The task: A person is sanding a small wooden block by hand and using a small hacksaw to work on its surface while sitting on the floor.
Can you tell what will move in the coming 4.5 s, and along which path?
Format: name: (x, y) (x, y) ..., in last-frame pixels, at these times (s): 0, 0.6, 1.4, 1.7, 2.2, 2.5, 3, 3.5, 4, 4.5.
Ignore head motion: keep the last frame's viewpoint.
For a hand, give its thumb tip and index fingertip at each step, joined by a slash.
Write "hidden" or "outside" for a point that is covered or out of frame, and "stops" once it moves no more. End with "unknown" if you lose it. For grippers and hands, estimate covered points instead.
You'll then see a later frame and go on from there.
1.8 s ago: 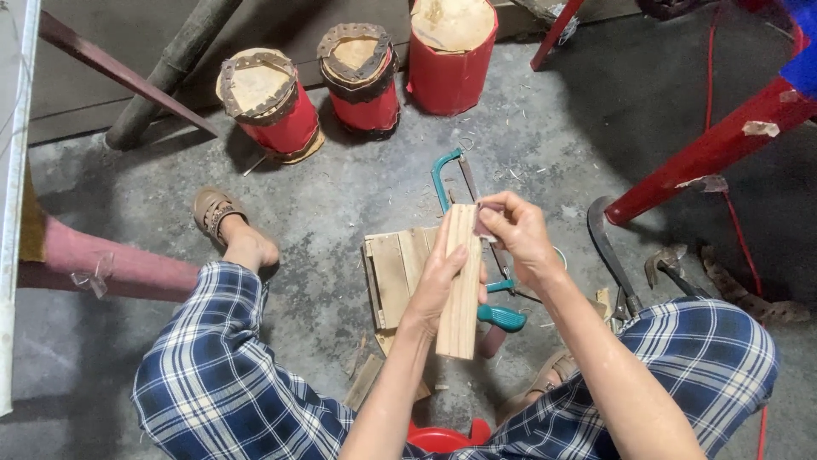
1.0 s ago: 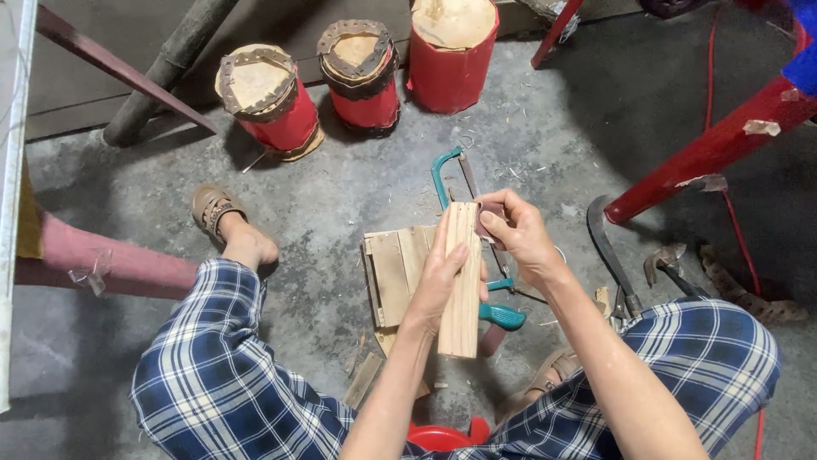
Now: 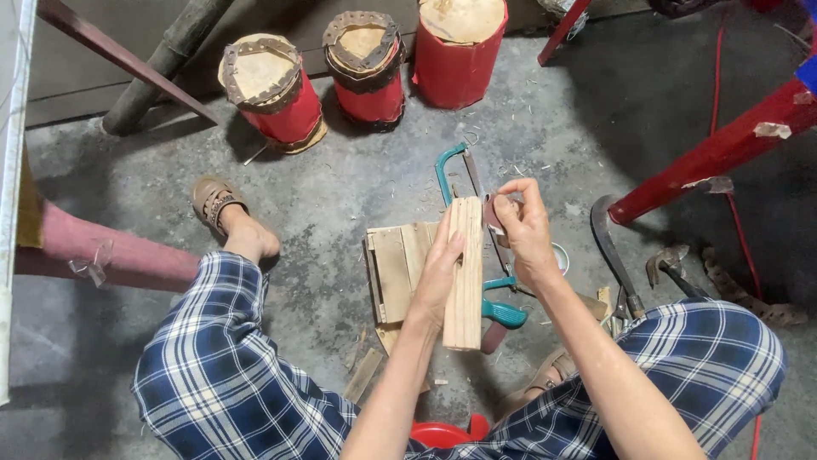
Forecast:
pale wooden block: (466, 273) (470, 280) (464, 278) (461, 276) (456, 279) (452, 284) (445, 277) (444, 281) stops
small reddish-brown sandpaper piece: (493, 213) (486, 219) (486, 216) (481, 221) (471, 230) (467, 224) (461, 228) (464, 226) (461, 227) (471, 219)
left hand: (461, 232)/(453, 201) (466, 240)/(458, 210) (465, 234)/(460, 202) (459, 234)/(452, 204) (457, 239)/(447, 214) (454, 240)/(448, 216) (445, 240)/(443, 217) (443, 246)/(443, 225) (442, 245)/(441, 218) (449, 244)/(446, 218)
right hand: (500, 194)/(503, 190) (494, 199)/(498, 197) (492, 199)/(496, 199) (484, 201)/(490, 201) (471, 210)/(478, 207) (468, 212)/(471, 209) (461, 219)/(463, 218) (465, 217)/(467, 215) (462, 219)/(460, 217) (474, 210)/(475, 210)

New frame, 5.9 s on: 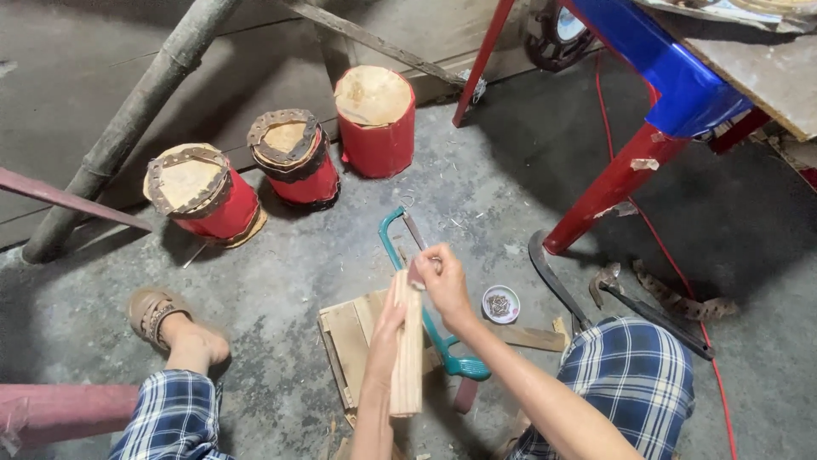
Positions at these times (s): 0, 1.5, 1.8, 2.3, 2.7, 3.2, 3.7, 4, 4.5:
pale wooden block: (407, 344) (406, 341) (401, 338) (403, 338) (415, 339) (410, 334) (402, 330) (411, 333) (393, 322)
small reddish-brown sandpaper piece: (417, 272) (417, 271) (408, 284) (415, 276) (429, 262) (413, 274) (412, 294) (419, 279) (402, 315)
left hand: (404, 306)/(399, 276) (400, 304)/(392, 274) (394, 304)/(390, 276) (396, 302)/(393, 275) (406, 298)/(395, 270) (399, 295)/(389, 271) (395, 289)/(382, 263) (404, 291)/(391, 263) (382, 291)/(366, 269)
right hand: (421, 263)/(421, 264) (419, 263)/(420, 265) (408, 275)/(408, 273) (419, 268)/(421, 268) (428, 247)/(429, 251) (412, 259)/(415, 262) (412, 276)/(411, 284) (421, 267)/(424, 266) (401, 299)/(401, 306)

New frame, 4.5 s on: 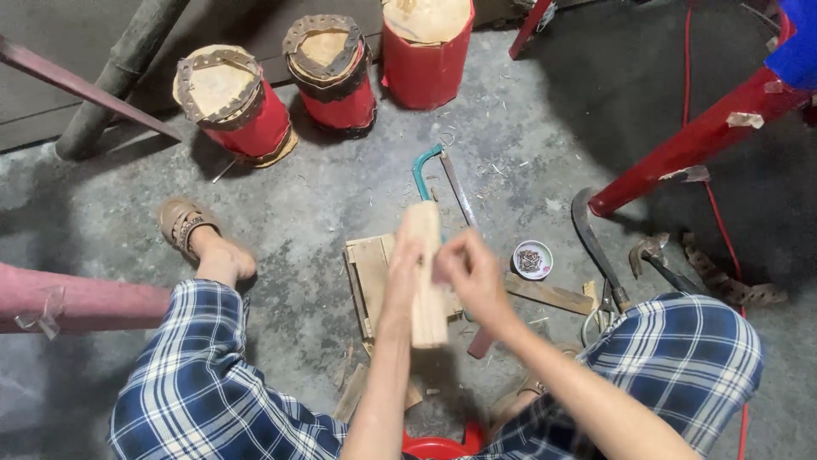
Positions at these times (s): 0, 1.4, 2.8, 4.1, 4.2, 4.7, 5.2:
pale wooden block: (428, 275) (412, 264) (421, 272) (467, 282) (472, 287) (461, 285) (468, 294)
small reddish-brown sandpaper piece: (440, 268) (430, 300) (492, 241) (488, 239) (493, 229) (513, 218) (492, 229)
left hand: (421, 241)/(406, 216) (397, 231)/(383, 209) (404, 236)/(432, 245) (471, 250)/(453, 213) (477, 252)/(459, 216) (452, 247)/(453, 225) (445, 228)/(490, 279)
right hand: (441, 253)/(440, 260) (425, 286)/(423, 282) (493, 217)/(493, 220) (482, 222)/(485, 195) (494, 212)/(492, 196) (518, 192)/(510, 193) (495, 203)/(497, 202)

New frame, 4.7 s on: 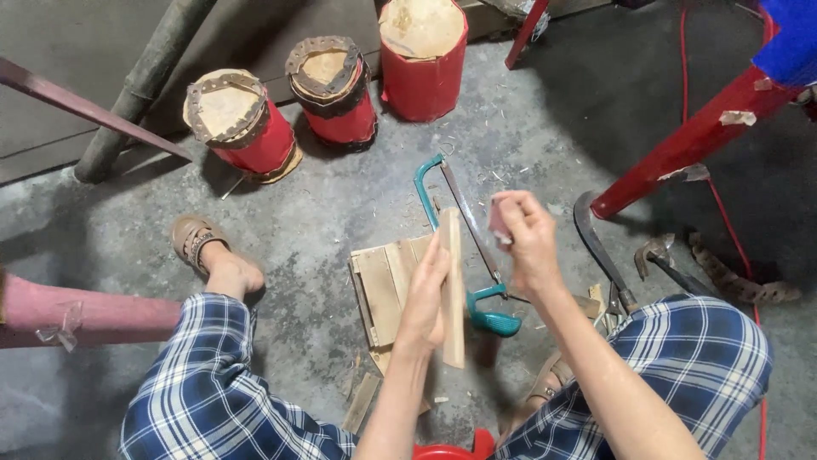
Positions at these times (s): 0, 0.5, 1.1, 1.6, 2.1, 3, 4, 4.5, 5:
pale wooden block: (453, 289) (458, 297) (456, 300) (461, 299) (454, 295) (466, 306) stops
small reddish-brown sandpaper piece: (499, 221) (479, 233) (478, 236) (481, 236) (463, 252) (477, 225) stops
left hand: (442, 253)/(443, 231) (432, 234)/(480, 281) (440, 241)/(470, 294) (454, 247)/(473, 237) (447, 248)/(469, 247) (458, 253)/(479, 260) (447, 242)/(473, 293) stops
right hand: (502, 196)/(496, 197) (480, 207)/(483, 206) (480, 207)/(484, 209) (484, 209)/(484, 220) (466, 224)/(472, 236) (488, 203)/(488, 219) (490, 201)/(490, 215) (487, 203)/(490, 216) (483, 200)/(484, 212)

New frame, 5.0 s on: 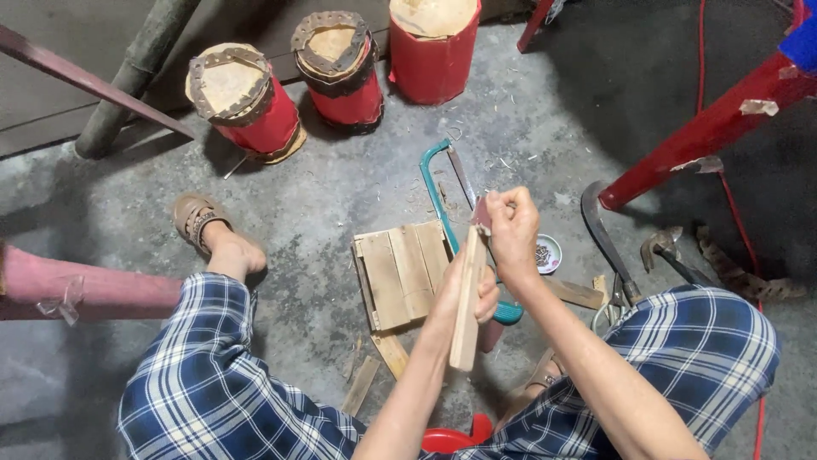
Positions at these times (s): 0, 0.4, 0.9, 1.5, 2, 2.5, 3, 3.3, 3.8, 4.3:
pale wooden block: (468, 295) (459, 290) (465, 295) (451, 285) (458, 299) (451, 294) (460, 290) (461, 288) (446, 278) (446, 285)
small reddish-brown sandpaper piece: (481, 212) (471, 222) (474, 219) (449, 261) (468, 223) (463, 220) (477, 211) (476, 209) (495, 199) (453, 237)
left hand: (455, 226)/(478, 280) (445, 221)/(471, 272) (449, 221)/(471, 275) (435, 229)/(450, 276) (449, 228)/(466, 275) (444, 233)/(462, 278) (454, 232)/(468, 279) (456, 236)/(469, 279) (433, 218)/(459, 258) (440, 230)/(463, 258)
right hand: (493, 190)/(493, 202) (482, 199)/(487, 211) (484, 197)/(487, 208) (447, 237)/(457, 244) (479, 205)/(487, 214) (471, 202)/(479, 211) (486, 193)/(492, 203) (486, 193)/(491, 204) (508, 176)/(510, 188) (455, 217)/(468, 225)

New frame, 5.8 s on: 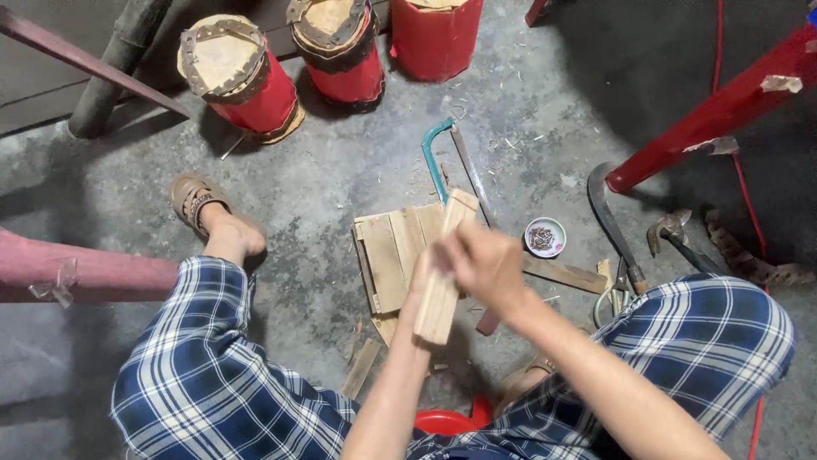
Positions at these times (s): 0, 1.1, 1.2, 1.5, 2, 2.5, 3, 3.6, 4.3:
pale wooden block: (444, 271) (447, 265) (454, 278) (439, 268) (429, 259) (419, 252) (452, 273) (460, 280) (454, 274)
small reddish-brown sandpaper piece: (440, 257) (454, 254) (455, 253) (530, 188) (469, 237) (442, 286) (466, 223) (479, 207) (475, 218)
left hand: (441, 232)/(462, 251) (453, 238)/(464, 244) (454, 231)/(469, 248) (421, 213)/(462, 248) (415, 216)/(433, 216) (406, 217)/(389, 195) (449, 228)/(435, 199) (458, 233)/(449, 201) (454, 231)/(445, 203)
right hand: (447, 236)/(460, 250) (429, 287)/(449, 301) (461, 235)/(478, 254) (550, 167)/(552, 178) (464, 214)/(471, 218) (426, 274)/(435, 268) (465, 203)/(473, 206) (482, 187)/(490, 191) (480, 189)/(485, 191)

